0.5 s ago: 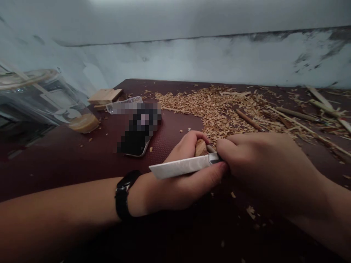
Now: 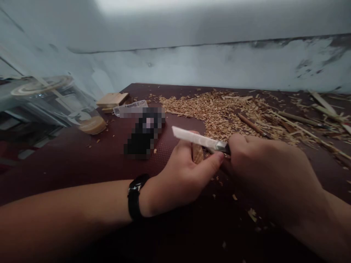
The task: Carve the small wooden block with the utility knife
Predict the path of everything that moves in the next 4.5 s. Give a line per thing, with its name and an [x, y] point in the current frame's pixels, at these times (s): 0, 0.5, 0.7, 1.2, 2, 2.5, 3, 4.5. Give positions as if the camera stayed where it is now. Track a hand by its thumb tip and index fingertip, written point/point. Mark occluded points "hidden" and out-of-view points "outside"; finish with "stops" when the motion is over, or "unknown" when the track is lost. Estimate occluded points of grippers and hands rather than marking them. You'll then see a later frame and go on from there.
yellow-handled utility knife: [219, 146] [213, 164] [213, 161] [219, 134] [216, 131] [214, 131] [218, 142] [207, 150]
small carved wooden block: [198, 153] [204, 151] [202, 149] [193, 140] [191, 138] [193, 140] [198, 145] [191, 147]
left hand: [226, 153]/[208, 146] [231, 178]/[214, 143] [226, 178]/[211, 141] [211, 147]/[200, 127] [213, 143]/[201, 132] [215, 152]/[203, 135] [220, 159]/[209, 134] [223, 158]/[203, 150]
right hand: [246, 152]/[238, 165] [227, 162]/[226, 169] [217, 162]/[217, 165] [211, 144]/[227, 153] [213, 141]/[220, 143] [214, 143]/[219, 144] [215, 151]/[231, 160] [217, 164]/[220, 167]

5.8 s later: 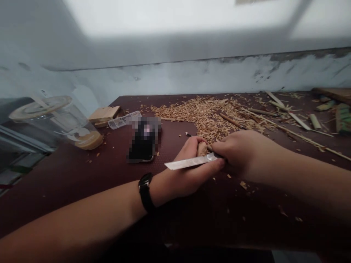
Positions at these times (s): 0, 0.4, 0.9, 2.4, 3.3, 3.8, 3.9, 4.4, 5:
yellow-handled utility knife: [210, 157] [209, 154] [208, 158] [203, 158] [207, 143] [201, 155] stops
small carved wooden block: [202, 150] [200, 147] [201, 150] [201, 148] [193, 149] [198, 147] stops
left hand: [226, 159]/[211, 150] [222, 156]/[208, 147] [225, 160]/[210, 150] [222, 160]/[212, 136] [215, 147]/[206, 144] [220, 155]/[210, 142] [221, 156]/[210, 141] [225, 157]/[209, 147] [223, 154]/[207, 146]
right hand: [222, 166]/[218, 166] [225, 157]/[227, 160] [220, 162]/[218, 161] [216, 157]/[213, 158] [216, 149]/[216, 156] [212, 155]/[211, 158] [214, 153]/[212, 156] [218, 156]/[211, 159] [216, 152]/[220, 160]

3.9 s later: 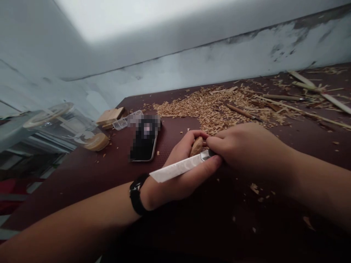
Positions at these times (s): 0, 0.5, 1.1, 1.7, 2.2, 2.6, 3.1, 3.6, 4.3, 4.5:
yellow-handled utility knife: [203, 156] [205, 156] [204, 155] [204, 150] [202, 148] [202, 149] [200, 146] [228, 102] [211, 151] [209, 154]
small carved wooden block: [197, 148] [195, 148] [193, 147] [188, 141] [193, 141] [193, 144] [187, 140] [186, 143] [198, 152] [198, 150]
left hand: [222, 156]/[211, 137] [226, 157]/[210, 145] [224, 153]/[206, 143] [220, 140]/[197, 140] [219, 149]/[205, 129] [218, 151]/[209, 137] [218, 144]/[201, 141] [214, 139]/[202, 142] [217, 165]/[209, 140] [214, 165]/[212, 146]
right hand: [218, 150]/[216, 154] [222, 154]/[215, 157] [219, 150]/[224, 159] [229, 150]/[226, 158] [206, 152]/[208, 149] [215, 147]/[215, 150] [218, 143]/[217, 150] [226, 106]/[242, 121] [207, 155]/[218, 164] [206, 157]/[223, 163]

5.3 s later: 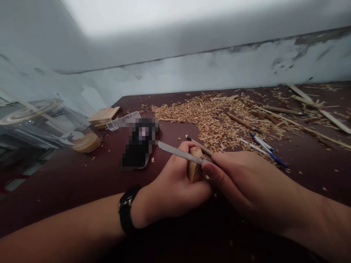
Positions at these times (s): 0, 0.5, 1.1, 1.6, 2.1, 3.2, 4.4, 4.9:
yellow-handled utility knife: [205, 163] [216, 130] [202, 150] [206, 140] hidden [218, 137] [207, 143] [210, 152]
small carved wooden block: [195, 164] [185, 154] [191, 154] [191, 147] [189, 143] [194, 148] [195, 156] [194, 158]
left hand: [213, 181]/[206, 156] [196, 174]/[200, 155] [198, 157]/[192, 167] [199, 148]/[186, 163] [194, 146]/[179, 161] [199, 153]/[195, 150] [215, 164]/[203, 138] [216, 173]/[203, 142]
right hand: [200, 168]/[213, 183] [221, 127]/[237, 140] [201, 155]/[215, 169] [206, 141]/[220, 147] unknown

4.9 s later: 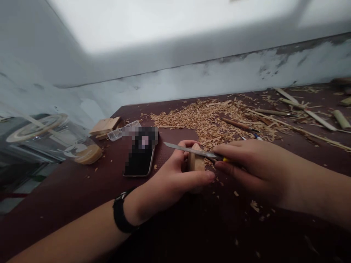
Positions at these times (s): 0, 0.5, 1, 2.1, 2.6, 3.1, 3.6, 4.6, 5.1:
yellow-handled utility knife: [211, 155] [205, 166] [207, 165] [208, 156] [209, 170] [210, 173] [213, 162] [211, 164] [209, 164]
small carved wooden block: [196, 162] [193, 156] [193, 157] [187, 150] [196, 161] [199, 163] [192, 156] [191, 158] [193, 159]
left hand: [217, 174]/[203, 147] [217, 172]/[199, 141] [219, 171]/[198, 148] [216, 161]/[191, 149] [224, 175]/[203, 151] [225, 177]/[204, 145] [222, 167]/[197, 152] [223, 171]/[198, 155] [224, 175]/[201, 159]
right hand: [215, 166]/[217, 169] [212, 172]/[223, 170] [220, 170]/[227, 166] [233, 155]/[233, 165] [223, 167]/[229, 166] [225, 168]/[231, 171] [226, 163]/[234, 168] [227, 165]/[236, 171] [224, 166]/[233, 170]

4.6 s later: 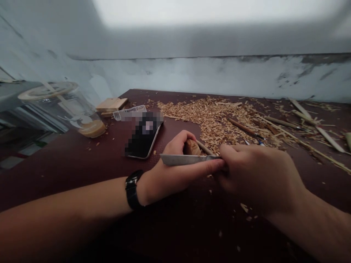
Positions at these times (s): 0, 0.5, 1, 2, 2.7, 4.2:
yellow-handled utility knife: [210, 159] [208, 159] [212, 153] [211, 145] [199, 156] [202, 164]
small carved wooden block: [192, 149] [194, 150] [191, 144] [194, 149] [198, 148] [199, 155]
left hand: [222, 167]/[199, 148] [222, 171]/[201, 152] [223, 164]/[194, 149] [212, 168]/[214, 143] [220, 170]/[214, 147] [229, 168]/[217, 149]
right hand: [226, 163]/[233, 170] [222, 164]/[230, 169] [228, 156]/[236, 166] [208, 158]/[210, 157] [206, 166]/[209, 162] [213, 167]/[212, 163]

